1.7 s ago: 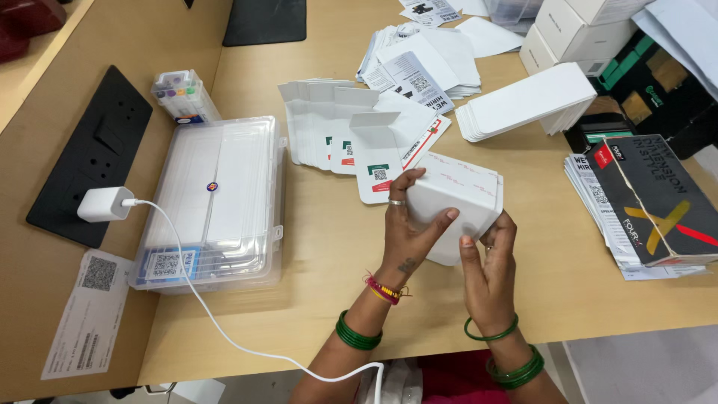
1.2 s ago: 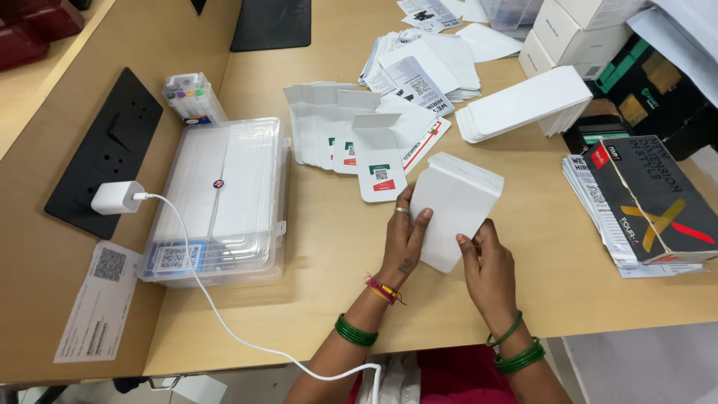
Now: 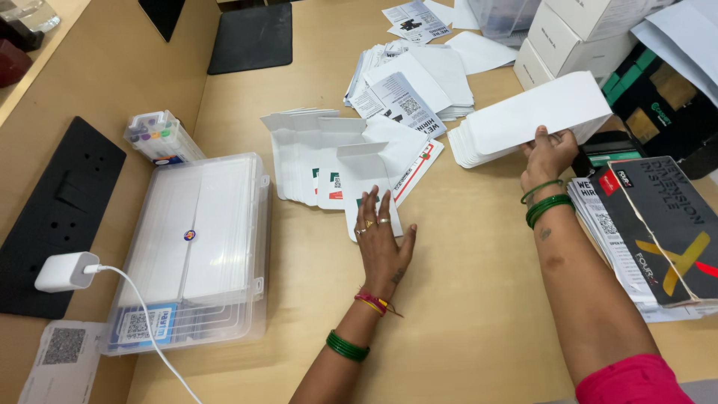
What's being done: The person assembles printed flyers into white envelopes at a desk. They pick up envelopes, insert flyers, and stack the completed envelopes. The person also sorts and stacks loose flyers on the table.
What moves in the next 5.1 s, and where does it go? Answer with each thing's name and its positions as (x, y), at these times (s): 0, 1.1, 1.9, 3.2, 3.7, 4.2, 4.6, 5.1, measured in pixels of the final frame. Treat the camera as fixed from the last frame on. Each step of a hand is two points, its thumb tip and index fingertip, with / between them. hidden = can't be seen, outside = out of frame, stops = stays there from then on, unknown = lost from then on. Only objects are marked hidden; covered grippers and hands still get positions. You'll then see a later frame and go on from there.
bunch of white bent QR stands: (366, 189) (369, 186) (365, 180) (439, 234) (461, 243) (455, 255) (526, 158) (573, 86)
left hand: (413, 227)/(385, 193) (357, 178)/(332, 159) (337, 172)/(307, 152) (444, 259)/(429, 204) (475, 280)/(435, 185) (440, 304)/(446, 225) (500, 209)/(455, 141) (548, 141)/(499, 93)
right hand: (540, 130)/(546, 124) (369, 165)/(384, 130) (369, 134)/(372, 127) (417, 209)/(408, 194) (432, 284)/(440, 270) (470, 268)/(469, 259) (550, 177)/(552, 168) (607, 93)/(630, 81)

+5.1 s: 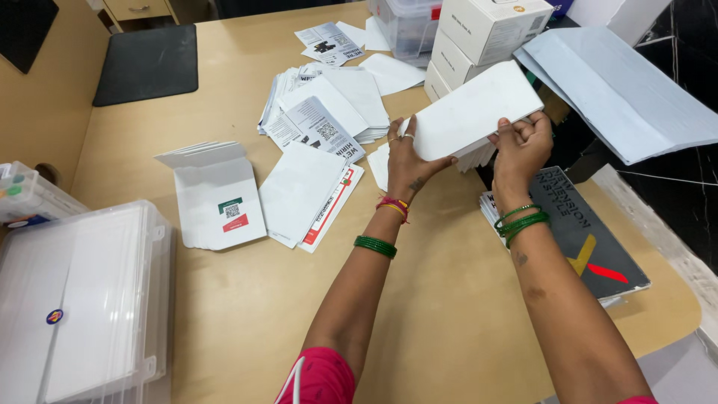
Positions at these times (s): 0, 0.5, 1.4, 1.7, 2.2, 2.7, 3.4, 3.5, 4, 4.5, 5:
bunch of white bent QR stands: (471, 112) (450, 139) (432, 139) (428, 138) (441, 137) stops
bunch of white bent QR stands: (219, 196) (219, 196) (219, 196) (219, 196) (216, 191) (249, 210) (306, 280) (308, 276) (317, 296) (316, 331) (346, 285)
bunch of white bent QR stands: (191, 198) (191, 198) (191, 198) (191, 198) (191, 197) (228, 209) (273, 274) (275, 273) (273, 276) (281, 266) (281, 266)
small pile of flyers: (307, 194) (307, 194) (307, 194) (307, 194) (284, 196) (279, 228) (250, 309) stops
left hand: (458, 163)/(409, 118) (434, 184)/(396, 140) (409, 191)/(395, 130) (415, 191)/(395, 127) (248, 177)/(234, 159) (269, 230)/(253, 211) (307, 266)/(280, 241) (314, 270)/(297, 248) (310, 276)/(279, 243) (305, 276)/(340, 266) (373, 285)/(313, 216)
right hand: (502, 117)/(519, 106) (478, 153)/(515, 150) (494, 156)/(439, 111) (490, 155)/(436, 106) (303, 220)/(290, 189) (281, 253)/(272, 226) (341, 263)/(347, 229) (335, 250)/(338, 209) (333, 232)/(340, 227) (343, 261)/(360, 245) (378, 313)/(374, 273)

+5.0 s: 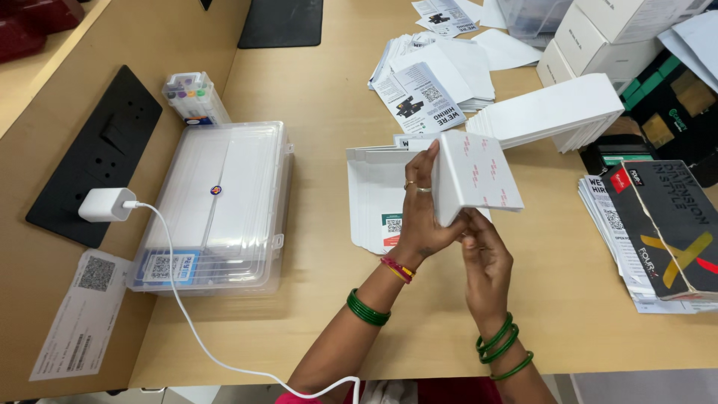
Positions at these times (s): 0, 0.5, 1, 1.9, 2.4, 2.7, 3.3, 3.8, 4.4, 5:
bunch of white bent QR stands: (469, 180) (480, 188) (583, 115) (563, 96) (555, 107) stops
bunch of white bent QR stands: (379, 200) (379, 200) (379, 200) (379, 200) (379, 200) (386, 208) (387, 225) (411, 233) (423, 231) (412, 176)
white paper sheet: hidden hidden hidden hidden hidden hidden hidden hidden (570, 242) (496, 230)
left hand: (466, 216)/(432, 147) (465, 236)/(432, 170) (520, 179)/(515, 103) (514, 155)/(510, 106) (487, 177)/(486, 177) (411, 201)/(407, 185) (370, 191)/(355, 172) (384, 187)/(378, 172) (405, 211)/(438, 203) (394, 163)/(402, 147)
right hand: (468, 237)/(469, 208) (456, 231)/(463, 227) (558, 158)/(577, 149) (557, 124)/(552, 142) (492, 180)/(493, 181) (417, 217)/(424, 194) (397, 226)/(408, 198) (412, 194)/(417, 176) (486, 182)/(514, 168) (491, 185)/(465, 177)

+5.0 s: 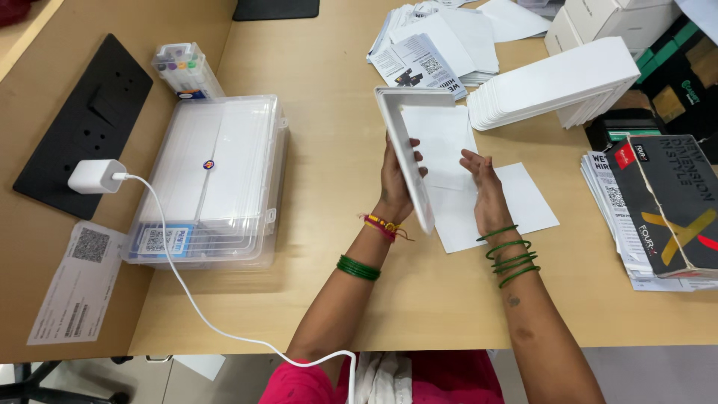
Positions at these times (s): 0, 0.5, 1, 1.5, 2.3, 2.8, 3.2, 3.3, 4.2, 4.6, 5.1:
bunch of white bent QR stands: (408, 151) (506, 130) (592, 67) (606, 44) (564, 65) (562, 77) stops
small pile of flyers: (440, 146) (440, 146) (440, 146) (440, 146) (440, 146) (417, 166) (403, 202) (403, 205) (399, 198) (405, 206) (396, 203)
white paper sheet: (494, 208) (501, 201) (501, 201) (501, 201) (501, 201) (504, 218) (498, 269) (499, 276) (417, 200) (416, 213) (410, 211)
left hand: (391, 138)/(400, 122) (492, 150)/(463, 109) (539, 124)/(538, 65) (544, 113)/(569, 45) (515, 132)/(525, 82) (435, 161)/(449, 142) (420, 184)/(411, 149) (420, 185)/(398, 152) (392, 185)/(373, 153) (399, 193)/(381, 163) (396, 193)/(374, 160)
right hand: (490, 161)/(464, 153) (488, 178)/(503, 160) (547, 117)/(578, 102) (561, 88)/(572, 86) (503, 134)/(509, 137) (477, 206)/(481, 174) (470, 254)/(489, 230) (470, 254)/(491, 229) (426, 171)/(446, 153) (413, 188)/(446, 169) (411, 197)/(438, 158)

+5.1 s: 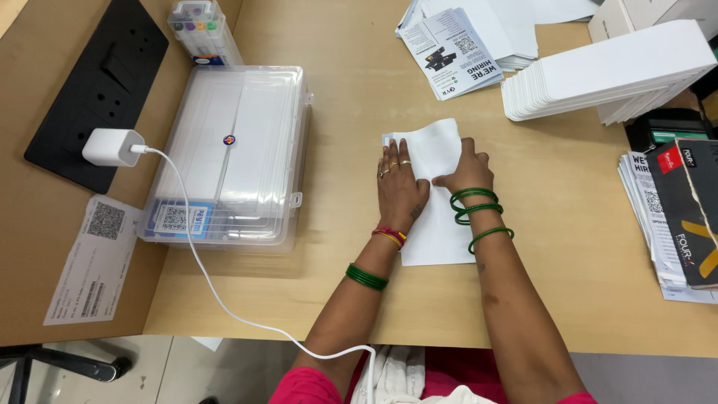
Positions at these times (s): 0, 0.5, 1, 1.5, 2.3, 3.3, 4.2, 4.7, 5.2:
small pile of flyers: (430, 193) (458, 156) (501, 163) (535, 161) (510, 173) (533, 201) (699, 212) (685, 219) (623, 153)
black box with yellow and red X: (689, 211) (689, 211) (689, 211) (707, 211) outside hidden outside outside hidden
left hand: (419, 179)/(398, 142) (432, 160)/(416, 128) (454, 170)/(438, 141) (499, 184)/(488, 158) (485, 189)/(477, 167) (480, 185)/(478, 164) (663, 241)/(644, 218) (652, 272)/(651, 228) (531, 155)/(529, 120)
right hand: (433, 184)/(465, 145) (465, 153)/(508, 112) (486, 159)/(515, 136) (661, 243)/outside (712, 286)/outside (521, 203)/(534, 185) (713, 226)/outside (693, 225)/(709, 201) (617, 174)/(641, 150)

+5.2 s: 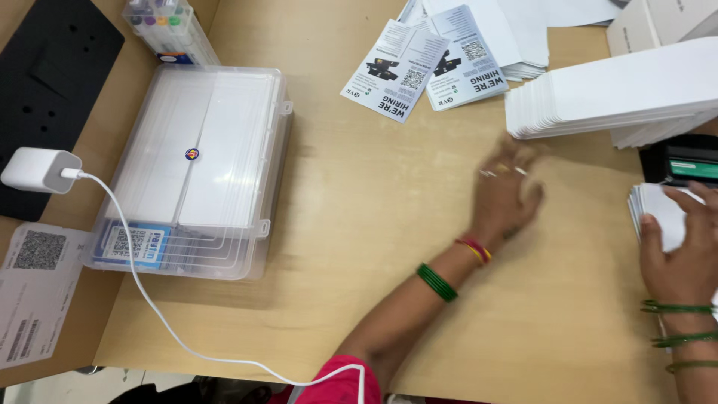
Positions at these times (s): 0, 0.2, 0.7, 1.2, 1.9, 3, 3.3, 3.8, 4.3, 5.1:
large messy pile of flyers: (488, 39) (488, 39) (476, 49) (396, 97) (392, 181) (391, 134) (396, 139) (385, 173) (369, 244) (372, 269)
printed hiring flyer: (395, 71) (390, 66) (431, 111) (415, 164) (390, 287) hidden hidden (359, 302) (359, 302) hidden
few overlapping hiring flyers: hidden hidden hidden outside hidden outside outside (418, 46) (470, 124) (461, 145)
white paper sheet: (581, 12) (581, 12) (581, 12) (581, 12) hidden outside (551, 13) (488, 73) (554, 199) (572, 228)
left hand: (540, 187)/(542, 148) (417, 119)/(396, 86) (412, 118)/(396, 97) (404, 122)/(364, 90) (408, 193)/(379, 138) (399, 179)/(392, 156) (403, 179)/(393, 151) (385, 181)/(381, 153) (371, 236)/(378, 203) (379, 264)/(344, 224)
right hand: (638, 219)/(670, 196) (504, 111)/(530, 72) (476, 26)/(488, 19) (400, 105)/(400, 52) (404, 172)/(409, 131) outside (452, 14)/outside (413, 111)/(424, 92) (446, 194)/(466, 169) (402, 279)/(448, 218)

